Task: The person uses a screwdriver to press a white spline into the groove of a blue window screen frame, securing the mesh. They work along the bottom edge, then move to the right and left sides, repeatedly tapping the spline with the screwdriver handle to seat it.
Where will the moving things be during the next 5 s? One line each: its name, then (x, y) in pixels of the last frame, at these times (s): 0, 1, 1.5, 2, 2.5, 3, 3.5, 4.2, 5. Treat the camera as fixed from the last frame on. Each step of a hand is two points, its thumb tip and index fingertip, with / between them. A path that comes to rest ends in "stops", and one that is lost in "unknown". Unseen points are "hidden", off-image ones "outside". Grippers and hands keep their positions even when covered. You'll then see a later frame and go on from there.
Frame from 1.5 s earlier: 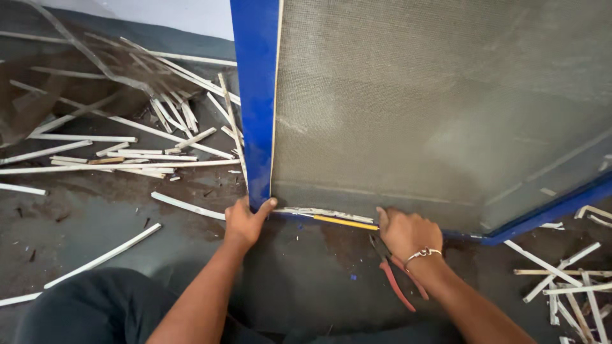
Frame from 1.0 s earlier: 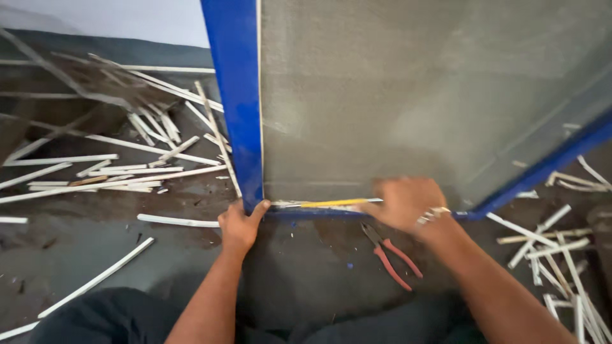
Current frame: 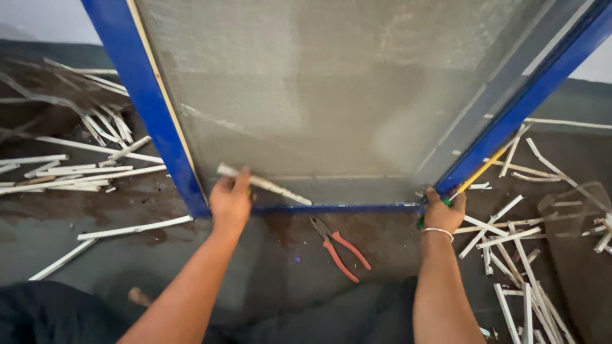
blue mesh screen frame: (330, 100) (352, 86) (363, 83) (362, 81) (352, 75) (287, 40) (161, 50) (170, 90) (214, 74)
short white spline piece: (265, 184) outside outside outside outside outside outside outside hidden
slightly curved white spline piece: (136, 228) (141, 223) (81, 185) (81, 185) (81, 185) (81, 185) (81, 185) (81, 185) hidden
left hand: (249, 167)/(251, 182) (95, 261)/(78, 242) (83, 203)/(50, 190) (143, 142)/(143, 129) (128, 122)/(152, 116) (26, 106)/(52, 76) (149, 214)/(171, 211) (218, 230)/(241, 238) (216, 179)/(236, 198)
right hand: (428, 189)/(453, 180) (434, 186)/(443, 178) (436, 189)/(443, 185) (441, 183)/(448, 173) (453, 178)/(467, 168) (307, 221)/(306, 209) (238, 252)/(236, 244) (239, 254)/(238, 248) (323, 142)/(325, 140)

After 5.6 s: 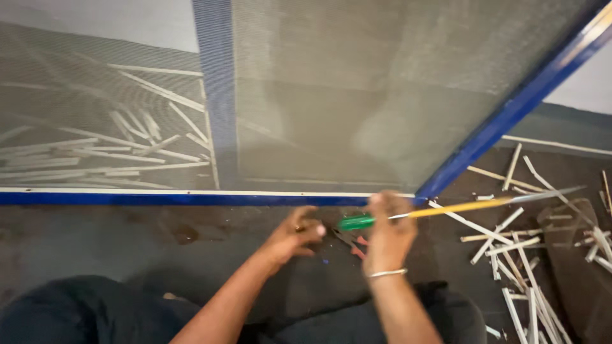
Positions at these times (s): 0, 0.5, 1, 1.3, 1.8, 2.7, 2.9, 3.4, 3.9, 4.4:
green-handled yellow screwdriver: (449, 208) (344, 215) (264, 231) (300, 198) (359, 165) (358, 159) (359, 161) (381, 162) (385, 156) (374, 151)
red-handled pliers: (356, 246) (356, 246) (358, 245) (353, 245) (379, 195) (374, 195) (374, 195) (392, 190) (475, 130) (431, 139)
left hand: (317, 232)/(312, 213) (313, 258)/(319, 230) (234, 199)/(232, 198) (298, 160)/(285, 181) (376, 133)/(361, 155) (374, 123)/(362, 136) (373, 122)/(361, 137) (408, 150)/(391, 157) (418, 148)/(406, 152) (403, 142)/(405, 141)
right hand: (382, 201)/(387, 197) (338, 228)/(313, 223) (351, 264)/(353, 236) (345, 252)/(358, 239) (382, 214)/(381, 206) (380, 214)/(378, 201) (380, 214)/(379, 201) (393, 206)/(402, 189) (486, 150)/(478, 116) (441, 165)/(441, 142)

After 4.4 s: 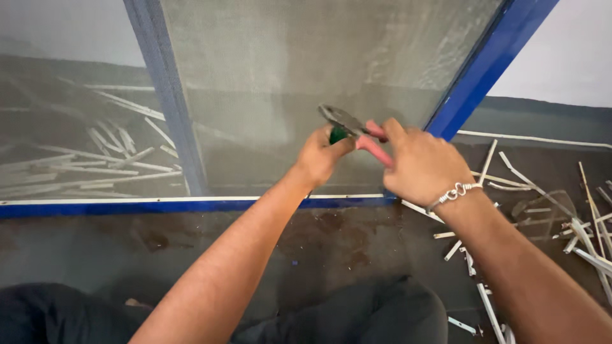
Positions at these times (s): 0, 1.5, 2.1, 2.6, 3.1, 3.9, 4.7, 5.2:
green-handled yellow screwdriver: (328, 153) (337, 221) (283, 260) (245, 222) (255, 209) (381, 216) (378, 208) (369, 246)
red-handled pliers: (363, 137) (374, 242) stops
left hand: (354, 142)/(357, 142) (366, 244)/(352, 238) (266, 299)/(276, 290) (226, 244)/(228, 227) (279, 230)/(275, 227) (241, 221)/(234, 206) (233, 213)/(231, 201) (238, 221)/(233, 203)
right hand: (383, 162)/(383, 140) (413, 162)/(405, 165) (414, 162)/(405, 165) (414, 165)/(405, 167) (327, 212)/(335, 194) (418, 238)/(409, 217) (404, 213)/(408, 211) (389, 266)/(381, 262)

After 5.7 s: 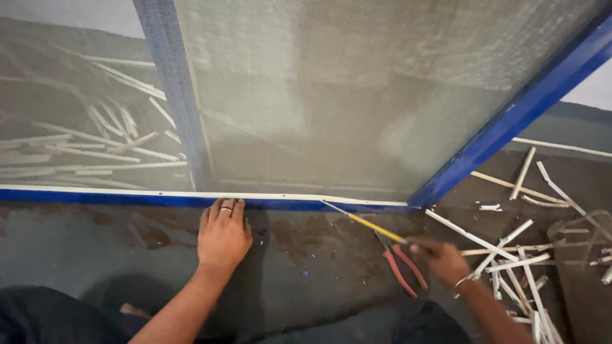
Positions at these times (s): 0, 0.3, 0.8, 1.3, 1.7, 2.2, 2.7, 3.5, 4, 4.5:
green-handled yellow screwdriver: (392, 236) (394, 232) (386, 232) (345, 221) (339, 217) (329, 221) (369, 229) (263, 208) (253, 209) (278, 197)
blue mesh screen frame: (263, 98) (263, 98) (263, 98) (263, 98) (263, 98) (263, 98) (263, 98) (273, 99) (275, 104) (278, 103)
left hand: (246, 219)/(239, 199) (247, 209)/(238, 202) (254, 196)/(238, 197) (255, 196)/(239, 199) (257, 196)/(239, 200) (258, 194)/(241, 200) (269, 212)/(254, 199) (224, 218)/(216, 207) (214, 217)/(206, 206) (248, 201)/(236, 189)
right hand: (409, 246)/(406, 235) (416, 248)/(412, 237) (406, 248)/(403, 237) (375, 236)/(361, 221) (374, 237)/(358, 217) (352, 233)/(349, 225) (330, 246)/(332, 239) (422, 203)/(440, 205) (417, 199)/(431, 197) (427, 195)/(437, 190)

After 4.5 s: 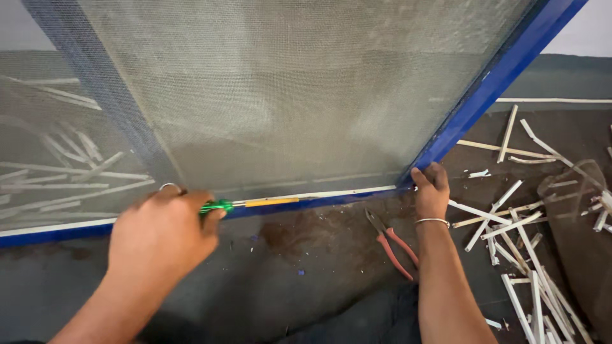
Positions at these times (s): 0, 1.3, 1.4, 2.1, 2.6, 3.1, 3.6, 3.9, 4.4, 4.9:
green-handled yellow screwdriver: (253, 204) (230, 216) (231, 208) (234, 215) (322, 201) (222, 225) (194, 224) (203, 225) (210, 221) (218, 214)
blue mesh screen frame: (246, 99) (237, 97) (240, 98) (246, 105) (255, 109) (245, 109) (242, 105) (240, 106) (239, 99) (245, 109)
left hand: (221, 213)/(207, 203) (191, 231)/(185, 216) (188, 222)/(185, 206) (197, 230)/(194, 216) (288, 212)/(285, 197) (182, 247)/(176, 231) (153, 246)/(146, 230) (161, 248)/(154, 235) (169, 244)/(166, 232) (178, 231)/(180, 211)
right hand: (414, 171)/(423, 163) (410, 171)/(420, 163) (411, 169)/(421, 160) (412, 172)/(424, 164) (389, 175)/(402, 168) stops

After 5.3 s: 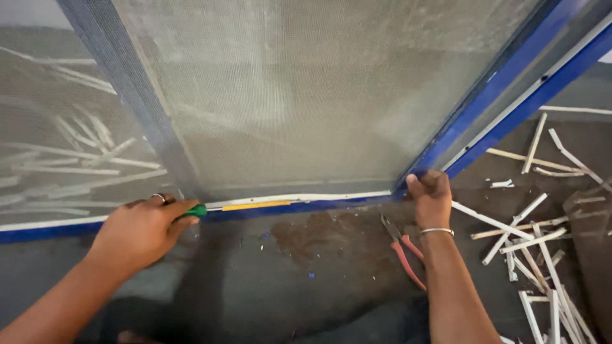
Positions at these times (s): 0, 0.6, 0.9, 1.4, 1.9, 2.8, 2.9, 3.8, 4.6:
green-handled yellow screwdriver: (232, 207) (251, 205) (253, 207) (254, 208) (257, 199) (258, 202) (261, 202) (287, 216) (352, 195)
blue mesh screen frame: (266, 102) (268, 96) (269, 97) (272, 101) (271, 93) (264, 89) (267, 90) (262, 85) (262, 79)
left hand: (192, 223)/(194, 203) (220, 217)/(210, 202) (218, 221)/(209, 206) (225, 219)/(215, 206) (225, 207)/(219, 193) (228, 211)/(221, 198) (233, 211)/(226, 198) (258, 230)/(251, 213) (335, 204)/(333, 192)

